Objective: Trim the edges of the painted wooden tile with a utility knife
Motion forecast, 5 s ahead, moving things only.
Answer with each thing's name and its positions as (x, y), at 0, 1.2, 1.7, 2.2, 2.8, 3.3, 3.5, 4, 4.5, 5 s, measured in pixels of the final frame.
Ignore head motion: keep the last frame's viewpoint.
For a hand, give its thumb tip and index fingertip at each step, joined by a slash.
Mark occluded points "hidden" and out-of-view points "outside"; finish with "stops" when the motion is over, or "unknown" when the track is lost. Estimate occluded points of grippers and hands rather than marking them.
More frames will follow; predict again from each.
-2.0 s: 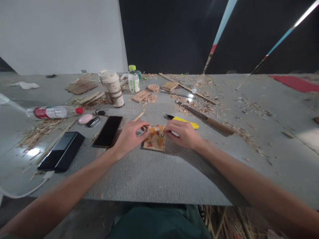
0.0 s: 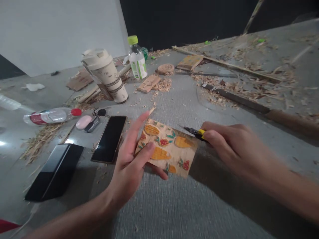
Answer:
painted wooden tile: (167, 148) (162, 150) (159, 150) (160, 148) (160, 146) (162, 150) (164, 151) (161, 149) (159, 145) (162, 150)
yellow and black utility knife: (203, 134) (191, 159) (188, 159) (189, 159) (191, 157) (189, 161) (189, 161) (188, 159) (192, 153) (189, 158)
left hand: (156, 142)/(147, 115) (181, 170)/(147, 138) (179, 165)/(147, 130) (177, 160)/(145, 131) (179, 165)/(142, 130) (180, 169)/(149, 138) (177, 166)/(151, 138) (177, 165)/(146, 132) (174, 160)/(142, 129) (179, 167)/(146, 134)
right hand: (199, 129)/(214, 149) (184, 164)/(197, 169) (181, 165)/(192, 166) (180, 170)/(198, 166) (182, 162)/(200, 167) (182, 166)/(197, 169) (181, 167)/(195, 167) (180, 165)/(196, 161) (185, 160)/(201, 161) (182, 163)/(193, 165)

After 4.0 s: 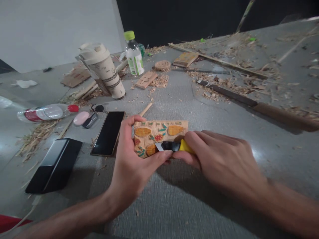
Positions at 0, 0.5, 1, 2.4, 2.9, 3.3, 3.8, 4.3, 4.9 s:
painted wooden tile: (159, 137) (157, 135) (160, 139) (163, 139) (162, 140) (161, 144) (163, 141) (162, 139) (161, 143)
yellow and black utility knife: (183, 146) (188, 141) (185, 146) (186, 140) (185, 140) (180, 146) (184, 145) (182, 139) (178, 146)
left hand: (174, 152)/(145, 123) (171, 148)/(141, 121) (176, 154)/(145, 125) (172, 149)/(150, 117) (171, 150)/(150, 116) (170, 153)/(153, 119) (171, 149)/(155, 123) (170, 149)/(152, 118) (171, 152)/(152, 121)
right hand: (177, 151)/(191, 150) (181, 147)/(196, 150) (178, 150)/(189, 154) (185, 146)/(195, 148) (185, 145)/(195, 148) (181, 147)/(191, 156) (180, 138)/(192, 157) (182, 144)/(193, 148) (181, 148)/(189, 156)

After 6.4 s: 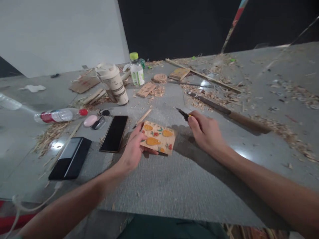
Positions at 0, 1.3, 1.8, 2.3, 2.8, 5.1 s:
painted wooden tile: (158, 138) (162, 140) (163, 142) (165, 140) (165, 147) (160, 195)
yellow and black utility knife: (189, 118) (189, 120) (198, 111) (193, 113) (187, 122) (166, 163)
left hand: (149, 136)/(150, 124) (162, 132)/(162, 127) (163, 134)/(163, 128) (165, 138)/(161, 128) (169, 146)/(166, 136) (163, 198)/(160, 160)
right hand: (189, 117)/(191, 126) (176, 124)/(178, 118) (186, 119)/(187, 112) (183, 121)/(184, 116) (177, 129)/(178, 124) (162, 169)/(167, 163)

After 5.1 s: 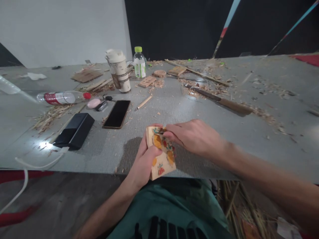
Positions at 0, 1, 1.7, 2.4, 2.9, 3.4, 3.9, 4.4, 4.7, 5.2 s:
painted wooden tile: (161, 151) hidden (163, 153) (163, 155) (163, 155) (165, 156) (164, 156) (164, 159) (164, 157) (167, 150)
yellow and black utility knife: (166, 131) (172, 132) (168, 134) (169, 136) (173, 139) (172, 137) (172, 135) (174, 142) (181, 139) (193, 123)
right hand: (163, 133)/(167, 135) (169, 128)/(177, 140) (166, 136)/(171, 137) (167, 136)/(173, 142) (167, 132)/(179, 148) unknown

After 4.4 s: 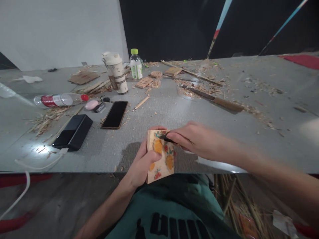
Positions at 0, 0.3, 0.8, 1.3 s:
painted wooden tile: (161, 155) (161, 154) (164, 147) (171, 116)
yellow and black utility knife: (169, 139) (176, 136) (187, 121) (194, 107)
left hand: (163, 155)/(163, 129) (162, 154)/(161, 126) (165, 146)/(163, 122) (129, 111)/(121, 102)
right hand: (164, 135)/(181, 149) (167, 129)/(185, 145) (168, 129)/(177, 131) (176, 101)/(184, 108)

